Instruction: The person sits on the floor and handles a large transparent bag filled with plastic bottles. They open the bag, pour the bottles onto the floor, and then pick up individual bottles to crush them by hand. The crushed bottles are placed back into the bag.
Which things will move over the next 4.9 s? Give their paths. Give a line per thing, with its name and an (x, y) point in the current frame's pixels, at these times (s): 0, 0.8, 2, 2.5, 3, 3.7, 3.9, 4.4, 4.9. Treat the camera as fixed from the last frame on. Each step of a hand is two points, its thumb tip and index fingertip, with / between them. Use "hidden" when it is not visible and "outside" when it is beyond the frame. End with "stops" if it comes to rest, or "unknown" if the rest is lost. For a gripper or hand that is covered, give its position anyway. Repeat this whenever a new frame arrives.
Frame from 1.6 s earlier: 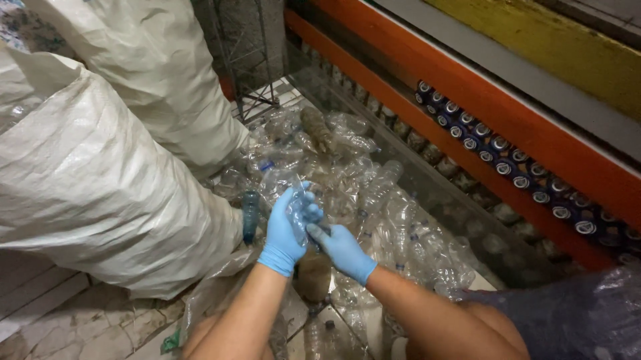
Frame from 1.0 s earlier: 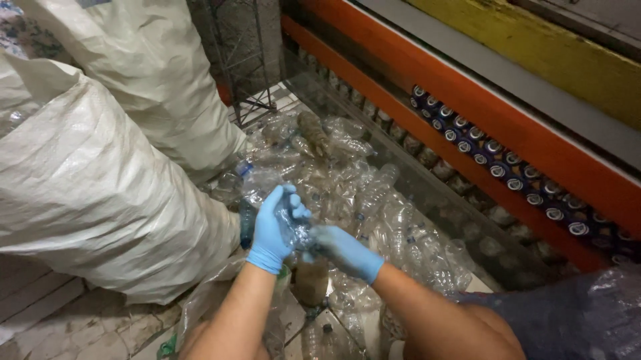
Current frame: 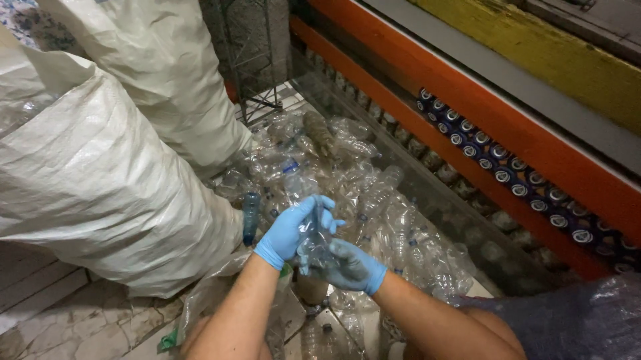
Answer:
small clear plastic bottle with blue cap: (306, 214) (326, 207) (306, 218) (300, 229) (298, 224) (310, 248) (302, 219) stops
left hand: (315, 199)/(334, 203) (292, 181)/(309, 181) (322, 199)/(309, 188) (278, 183)/(299, 204) (275, 177)/(297, 193) (325, 210)/(319, 234) (283, 176)/(313, 199) (294, 183)/(298, 203) (321, 194)/(308, 200)
right hand: (325, 243)/(319, 249) (324, 242)/(308, 232) (293, 255)/(291, 253) (297, 259)/(296, 260) (298, 253)/(302, 255) (312, 267)/(310, 265) (308, 251)/(313, 246) (300, 235)/(295, 241) (308, 230)/(305, 241)

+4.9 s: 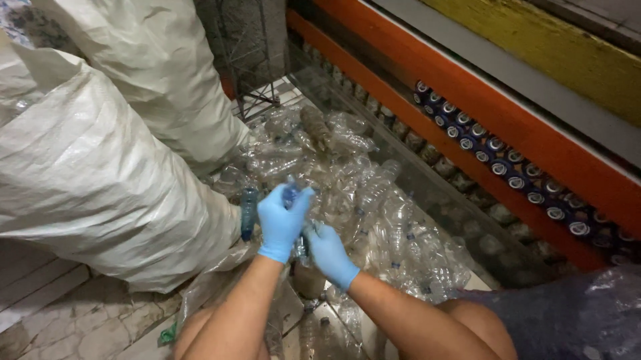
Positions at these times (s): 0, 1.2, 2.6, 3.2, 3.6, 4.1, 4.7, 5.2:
small clear plastic bottle with blue cap: (298, 220) (322, 220) (327, 206) (329, 209) (328, 212) (315, 220) (310, 227) (314, 217)
left hand: (314, 191)/(302, 197) (340, 218)/(325, 209) (321, 214)/(309, 176) (326, 220)/(320, 198) (320, 208)/(325, 201) (306, 198)/(319, 195) (312, 204)/(317, 202) (310, 197)/(316, 195)
right hand: (303, 227)/(301, 238) (308, 226)/(301, 230) (315, 204)/(319, 194) (325, 207)/(321, 200) (330, 200)/(325, 208) (313, 206)/(311, 210) (307, 220)/(309, 220) (321, 206)/(316, 217)

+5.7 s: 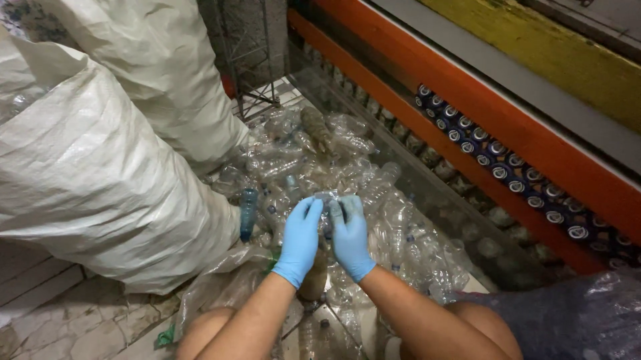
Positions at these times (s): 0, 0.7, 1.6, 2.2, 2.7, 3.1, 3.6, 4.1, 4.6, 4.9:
small clear plastic bottle with blue cap: (325, 212) (332, 206) (314, 193) (227, 268) hidden hidden hidden (236, 293) (236, 293) hidden
large clear plastic bottle with blue cap: (309, 337) (309, 337) (309, 337) (309, 337) (309, 337) (309, 337) (309, 337) (311, 323) (311, 336) (314, 272)
left hand: (321, 200)/(323, 198) (333, 209)/(331, 209) (310, 192)/(309, 185) (237, 277)/(231, 273) (196, 321)/(194, 322) (215, 308)/(209, 311) (303, 259)/(291, 259) (316, 318)/(306, 327) (322, 318)/(307, 323) (331, 251)/(305, 254)
right hand: (333, 202)/(330, 208) (340, 200)/(338, 201) (344, 194)/(338, 186) (337, 209)/(329, 205) (331, 229)/(328, 229) (336, 224)/(331, 224) (368, 207)/(363, 208) (374, 213)/(369, 208) (359, 228)/(358, 219) (361, 241)/(360, 226)

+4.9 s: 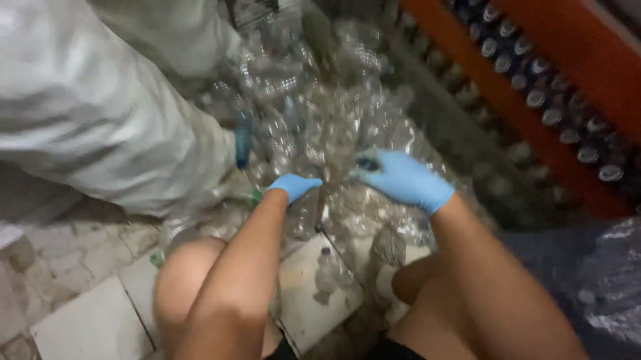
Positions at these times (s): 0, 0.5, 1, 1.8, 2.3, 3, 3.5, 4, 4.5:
large clear plastic bottle with blue cap: (306, 205) (321, 152) (312, 123) (298, 145) (297, 149) (297, 150) (317, 140) (326, 126) (345, 116)
left hand: (327, 185)/(301, 187) (327, 136)/(324, 124) (311, 105)/(321, 106) (305, 116)/(303, 106) (305, 121)/(297, 112) (287, 103)/(275, 134) (326, 135)/(326, 126) (338, 139)/(333, 125) (353, 158)/(343, 146)
right hand: (354, 175)/(356, 159) (334, 191)/(367, 148) (318, 162)/(324, 171) (293, 196)/(297, 181) (293, 194)/(296, 177) (294, 196)/(298, 192) (304, 186)/(308, 189) (337, 154)/(331, 153) (355, 139)/(349, 147)

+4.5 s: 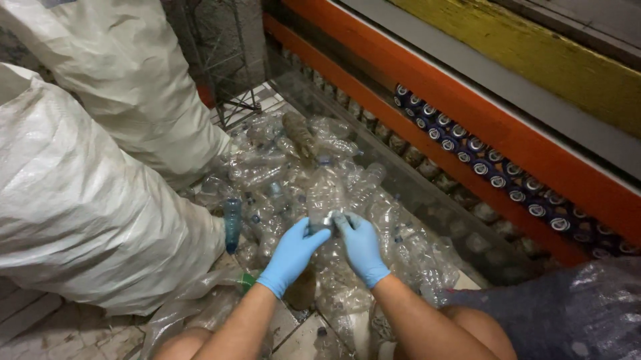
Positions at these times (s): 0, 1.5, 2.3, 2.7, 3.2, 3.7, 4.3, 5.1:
large clear plastic bottle with blue cap: (325, 197) (326, 194) (333, 207) (322, 220) (324, 229) (322, 231) (323, 229) (316, 213)
left hand: (337, 231)/(327, 220) (308, 222)/(313, 222) (317, 229)/(320, 234) (320, 225)/(322, 225) (319, 225)/(321, 225) (317, 225)/(317, 222) (322, 227)/(318, 219) (313, 220)/(315, 220)
right hand: (337, 213)/(333, 220) (339, 214)/(333, 213) (339, 208)/(335, 208) (316, 226)/(316, 223) (323, 219)/(322, 219) (327, 219)/(321, 225) (330, 225)/(331, 226) (313, 229)/(314, 229)

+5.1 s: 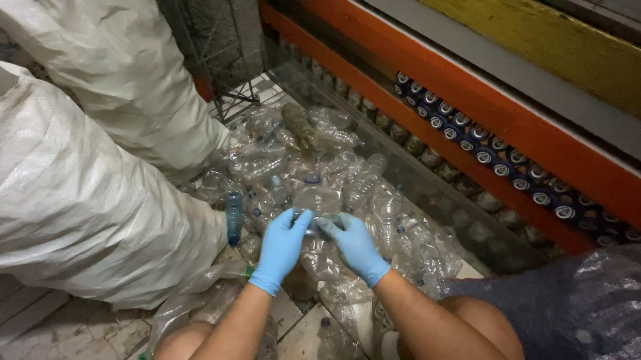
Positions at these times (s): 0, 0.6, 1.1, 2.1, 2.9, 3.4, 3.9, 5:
large clear plastic bottle with blue cap: (316, 206) (311, 191) (324, 183) (310, 179) (313, 186) (312, 182) (310, 186) (283, 202)
left hand: (313, 213)/(315, 213) (309, 211)/(310, 214) (335, 220)/(321, 219) (318, 219)/(318, 213) (323, 222)/(320, 214) (319, 223)/(318, 223) (316, 223)/(319, 220) (297, 211)/(307, 203)
right hand: (313, 222)/(314, 222) (317, 221)/(317, 227) (331, 208)/(328, 217) (318, 211)/(318, 214) (316, 215)/(321, 215) (322, 215)/(317, 224) (327, 221)/(324, 223) (317, 228)/(303, 229)

